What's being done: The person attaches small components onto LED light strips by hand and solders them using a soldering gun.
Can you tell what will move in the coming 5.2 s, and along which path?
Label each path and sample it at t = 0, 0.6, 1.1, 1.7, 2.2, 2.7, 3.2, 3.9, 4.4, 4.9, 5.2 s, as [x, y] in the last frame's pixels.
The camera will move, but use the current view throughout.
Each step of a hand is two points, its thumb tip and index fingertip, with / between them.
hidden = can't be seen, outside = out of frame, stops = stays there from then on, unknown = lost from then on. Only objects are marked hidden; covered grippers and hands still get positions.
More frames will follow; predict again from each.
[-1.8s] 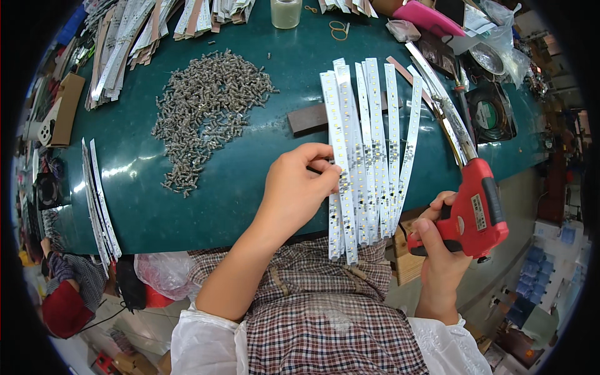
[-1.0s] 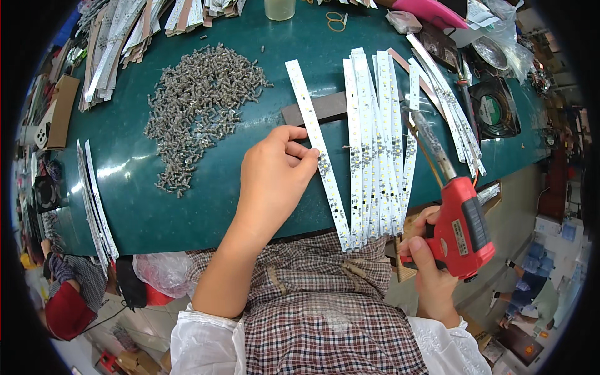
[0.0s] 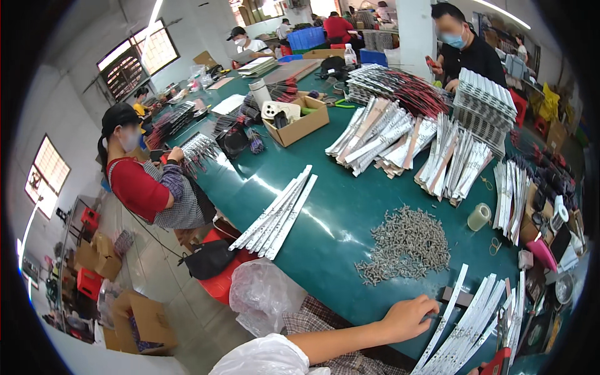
red soldering gun: [499, 362] [498, 357] [496, 369] outside outside outside outside outside outside [519, 314] [518, 319]
right hand: [472, 363]/[482, 356] [475, 355]/[485, 348] outside/[479, 374] outside outside outside outside outside outside/[486, 374] [510, 331]/[524, 320] [508, 336]/[523, 324]

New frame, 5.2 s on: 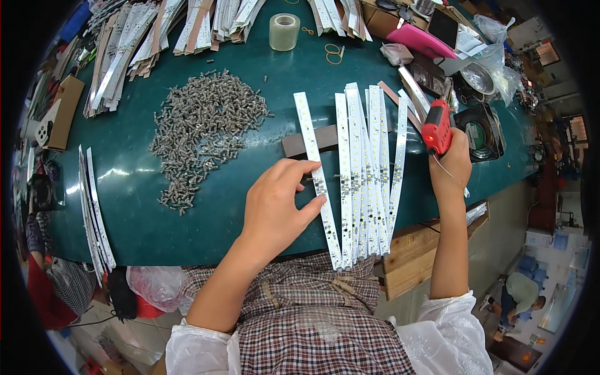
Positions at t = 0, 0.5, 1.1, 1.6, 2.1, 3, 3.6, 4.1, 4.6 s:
red soldering gun: [437, 127] [426, 132] [480, 115] [521, 167] [487, 216] [425, 238] [423, 240] [419, 246] [411, 258]
white LED strip: hidden [417, 100] [445, 111] [476, 129] [427, 184] [346, 203] [344, 205] [348, 203] [343, 205]
right hand: [435, 150]/[449, 131] [430, 147]/[441, 130] [460, 133]/[470, 122] [486, 180]/[502, 160] [439, 240]/[477, 198] [360, 265]/[384, 236] [358, 265]/[379, 239] [358, 267]/[372, 241] [355, 263]/[379, 240]

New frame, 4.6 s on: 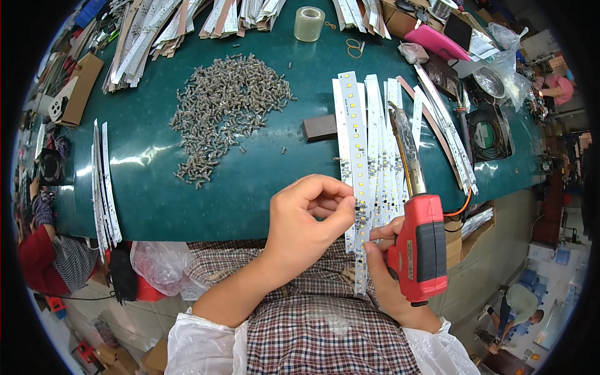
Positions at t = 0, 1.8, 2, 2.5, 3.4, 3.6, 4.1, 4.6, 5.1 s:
red soldering gun: [424, 242] [404, 239] [405, 243] [406, 241] [451, 128] [446, 121] [486, 126] [535, 199] [476, 209]
white LED strip: [360, 185] [326, 162] [325, 162] [326, 162] stops
white LED strip: hidden hidden hidden hidden hidden [430, 100] [458, 112] [499, 157] [416, 182]
left hand: [349, 200]/[348, 193] [314, 161]/[319, 152] [314, 161]/[320, 152] [314, 161]/[321, 150] [316, 170]/[319, 151] [324, 182]/[324, 149] [322, 183]/[318, 151] [283, 152]/[278, 143] [316, 164]/[318, 156]
right hand: [368, 245]/[393, 221] [371, 253]/[374, 247] [367, 260]/[372, 249] [371, 254]/[375, 249] [448, 146]/[463, 130] [446, 141]/[459, 126] [465, 133]/[479, 125] [487, 200]/[511, 183] [416, 233]/[445, 203]

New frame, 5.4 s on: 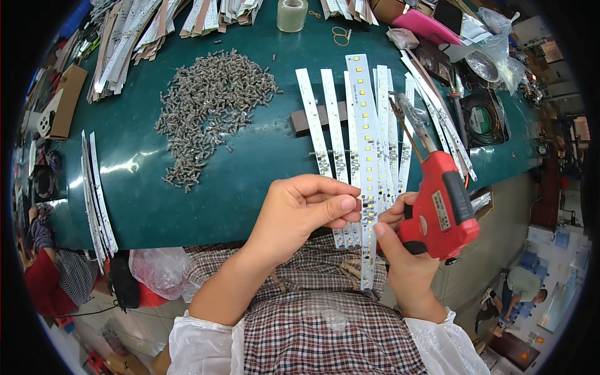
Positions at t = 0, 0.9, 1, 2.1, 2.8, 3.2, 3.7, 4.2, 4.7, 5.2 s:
red soldering gun: [444, 202] [437, 205] [436, 205] [427, 209] [447, 219] [415, 244] [396, 235] [395, 236] [490, 157] [438, 104]
white LED strip: [368, 173] [368, 176] [366, 176] [353, 180] [309, 161] [306, 160] [304, 161] [303, 160] [308, 159] [316, 157]
left hand: [352, 199]/[353, 191] [351, 197]/[354, 194] [350, 196]/[353, 194] [347, 195]/[347, 194] [299, 159]/[295, 152] [297, 162]/[301, 150] [296, 161]/[301, 149] [296, 161]/[300, 149] [295, 163]/[297, 152] [317, 179]/[313, 144]
right hand: [378, 227]/[402, 198] [369, 233]/[395, 200] [368, 234]/[394, 201] [362, 234]/[385, 204] [387, 235]/[407, 210] [372, 262]/[376, 253] [364, 252]/[366, 248] [362, 253]/[365, 249] [461, 161]/[474, 154] [441, 127]/[453, 111]

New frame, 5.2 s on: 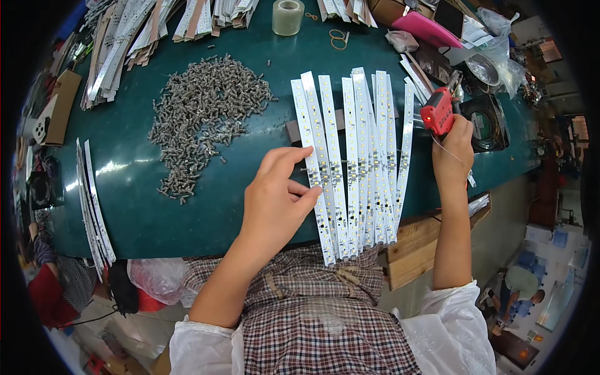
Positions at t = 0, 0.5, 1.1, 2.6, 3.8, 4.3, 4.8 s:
red soldering gun: [438, 111] [480, 119] [485, 167] [449, 218] [438, 224] [425, 231] [422, 253]
white LED strip: [336, 167] [352, 165] [354, 165] hidden hidden hidden hidden
white LED strip: [323, 167] [345, 164] stops
white LED strip: [312, 172] [335, 169] stops
white LED strip: hidden [451, 104] [421, 130] [367, 187] [362, 188] [329, 180] [314, 172]
left hand: [314, 190]/[309, 154] [336, 184]/[328, 154] [223, 161]/[215, 159] [354, 204]/[353, 199] [350, 204]/[345, 189] [322, 182]/[319, 170] [301, 173]/[294, 155]
right hand: [440, 134]/[453, 118] [463, 131]/[479, 119] [437, 179]/[457, 161] [383, 243]/[412, 212] [370, 249]/[399, 216] [375, 242]/[392, 219] [380, 269]/[381, 256]

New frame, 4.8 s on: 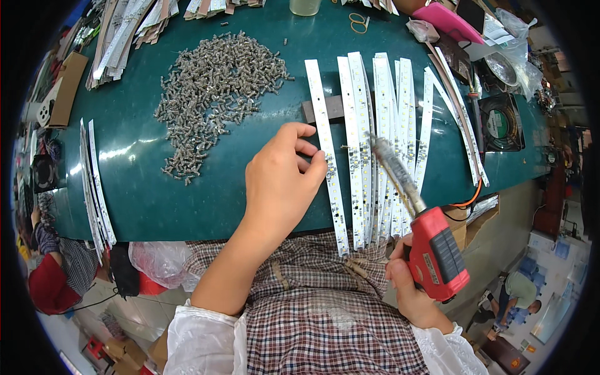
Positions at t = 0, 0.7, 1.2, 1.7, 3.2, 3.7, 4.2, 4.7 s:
red soldering gun: [436, 248] [409, 245] [407, 245] [412, 247] [472, 101] [556, 177] [541, 218] [526, 222]
white LED strip: hidden hidden hidden hidden [452, 91] [535, 139] [512, 179] [493, 185]
right hand: [391, 263]/[394, 249] [369, 264]/[374, 253] [368, 262]/[374, 251] [372, 265]/[377, 253] [471, 123]/[484, 107] [521, 158]/[535, 156] [490, 219]/[516, 198] [469, 231]/[499, 207]

